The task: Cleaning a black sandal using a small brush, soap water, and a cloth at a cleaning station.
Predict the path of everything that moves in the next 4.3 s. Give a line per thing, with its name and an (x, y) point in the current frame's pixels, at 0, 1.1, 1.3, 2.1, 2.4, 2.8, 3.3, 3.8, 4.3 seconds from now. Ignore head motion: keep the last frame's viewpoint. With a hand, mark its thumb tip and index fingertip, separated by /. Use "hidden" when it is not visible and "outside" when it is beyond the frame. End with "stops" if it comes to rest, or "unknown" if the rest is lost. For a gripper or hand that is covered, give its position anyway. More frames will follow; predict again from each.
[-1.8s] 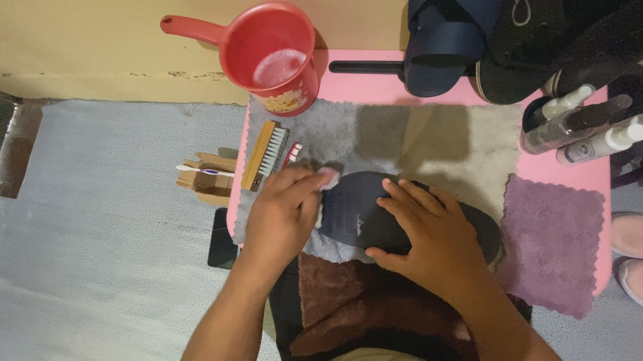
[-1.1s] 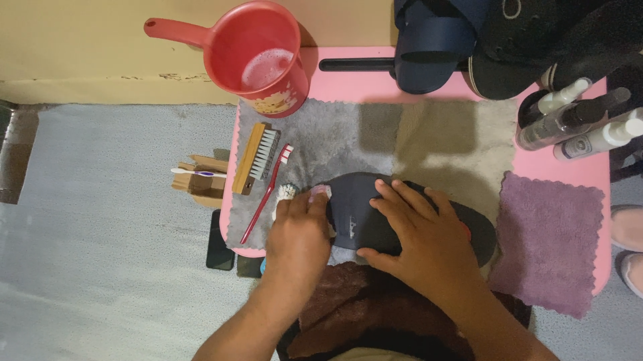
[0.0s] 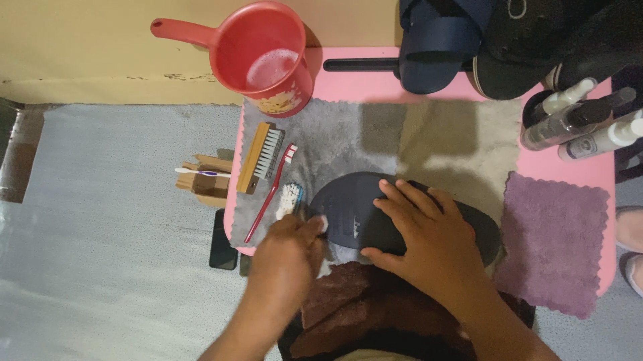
small pink and white rag: (318, 229) (345, 182) (343, 203) (346, 220) (348, 233) (333, 237) (328, 188) (323, 229) (352, 99)
left hand: (318, 244)/(322, 220) (338, 190)/(353, 173) (335, 219)/(349, 200) (337, 240)/(349, 215) (337, 254)/(353, 234) (323, 253)/(336, 233) (320, 195)/(334, 177) (317, 241)/(327, 218) (344, 104)/(352, 81)

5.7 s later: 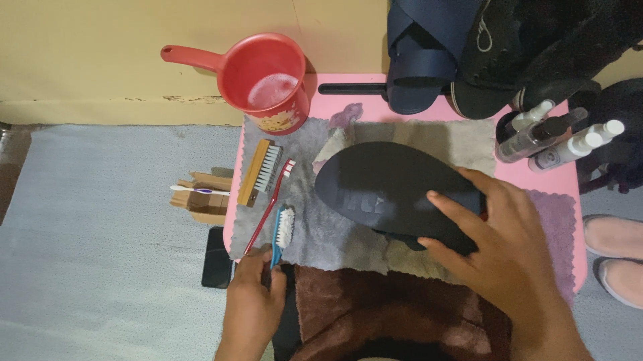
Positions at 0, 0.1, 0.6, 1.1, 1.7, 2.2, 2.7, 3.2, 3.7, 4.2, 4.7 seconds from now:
black sandal: (402, 195) (396, 198) (363, 215) (363, 215) (365, 214) (374, 221) (377, 225) stops
blue scrub brush: (281, 237) (275, 233) (227, 109) (273, 87) (244, 87) (245, 140) (317, 226) (326, 220) (324, 206) (331, 211) (340, 223)
left hand: (275, 271)/(271, 254) (269, 265)/(265, 251) (215, 133)/(214, 114) (252, 100)/(250, 96) (226, 100)/(227, 94) (224, 166)/(238, 151) (301, 245)/(307, 222) (307, 245)/(316, 219) (307, 230)/(315, 205) (310, 234)/(324, 215) (320, 245)/(333, 222)
right hand: (424, 237)/(433, 197) (419, 242)/(427, 200) (375, 246)/(367, 215) (376, 247)/(368, 214) (377, 246)/(370, 212) (394, 254)/(385, 220) (384, 252)/(376, 205) stops

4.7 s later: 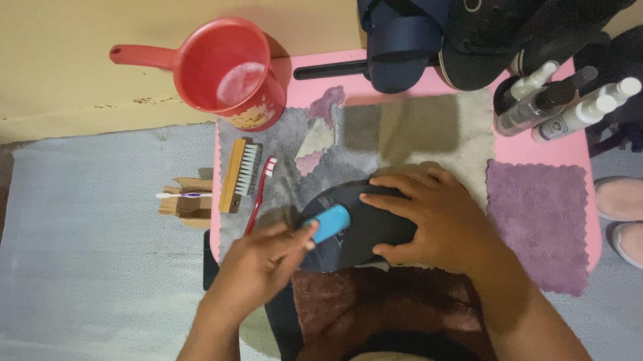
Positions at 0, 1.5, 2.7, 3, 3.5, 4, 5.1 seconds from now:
blue scrub brush: (325, 226) (339, 269) (319, 227) (332, 235) (326, 205) (324, 199) (347, 238)
left hand: (308, 250)/(319, 225) (319, 293)/(332, 267) (303, 256)/(316, 230) (314, 261)/(327, 237) (311, 233)/(324, 209) (310, 227)/(321, 202) (319, 266)/(334, 243)
right hand: (378, 249)/(363, 199) (380, 227)/(361, 201) (380, 226)/(360, 200) (382, 227)/(363, 196) (381, 229)/(368, 187) (382, 227)/(368, 186) (390, 215)/(369, 188)

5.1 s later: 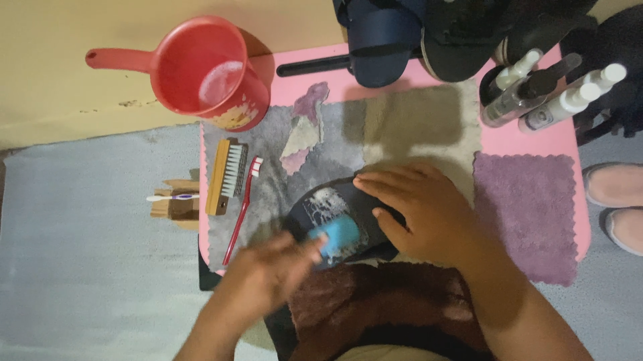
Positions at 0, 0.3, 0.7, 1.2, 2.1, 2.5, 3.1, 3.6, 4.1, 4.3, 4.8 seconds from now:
blue scrub brush: (334, 237) (335, 258) (342, 260) (332, 232) (310, 192) (330, 214) (350, 251) (343, 253) (338, 265) (347, 258) (302, 212)
left hand: (306, 265)/(320, 242) (312, 284)/(328, 259) (322, 284)/(334, 261) (307, 259)/(325, 235) (295, 218)/(305, 197) (310, 243)/(325, 224) (328, 276)/(345, 252) (322, 279)/(337, 254) (314, 290)/(328, 269) (326, 285)/(340, 262) (286, 239)/(299, 216)

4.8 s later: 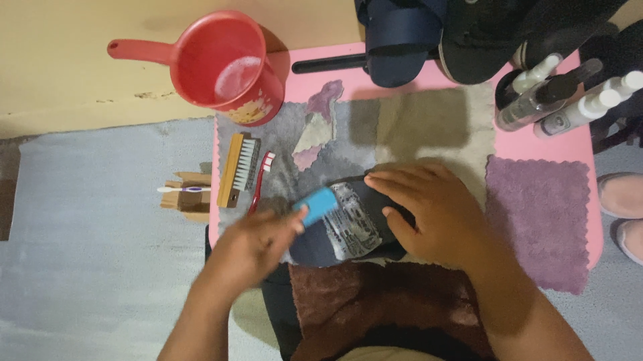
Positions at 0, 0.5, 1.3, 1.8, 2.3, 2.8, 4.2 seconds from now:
blue scrub brush: (313, 208) (321, 221) (319, 190) (335, 203) (357, 233) (347, 255) (331, 187)
left hand: (297, 233)/(310, 211) (306, 246)/(319, 222) (303, 218)/(313, 192) (315, 231)/(329, 207) (331, 259)/(349, 234) (325, 282)/(339, 257) (319, 215)/(330, 192)

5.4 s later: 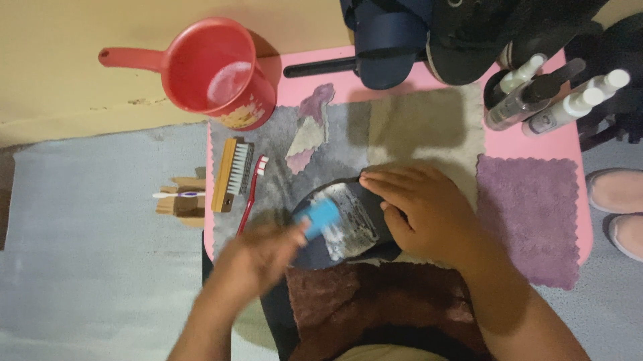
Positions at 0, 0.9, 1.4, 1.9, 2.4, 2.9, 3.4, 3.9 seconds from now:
blue scrub brush: (315, 219) (344, 233) (341, 224) (324, 210) (332, 230) (260, 206) (265, 212) (261, 220)
purple microfiber cloth: (528, 220) (528, 220) (528, 220) (528, 220) (528, 220) (528, 220) (528, 220) (516, 237)
left hand: (293, 246)/(310, 224) (321, 260)/(336, 243) (316, 251)/(332, 227) (307, 239)/(320, 220) (312, 256)/(326, 233) (247, 226)/(248, 218) (262, 238)/(255, 222) (292, 272)/(289, 256)
right hand: (388, 206)/(361, 183) (388, 206)/(361, 183) (388, 206)/(361, 183) (388, 205)/(362, 181) (388, 205)/(361, 183) (381, 240)/(377, 191) (533, 215)/(524, 193) (529, 241)/(532, 237)

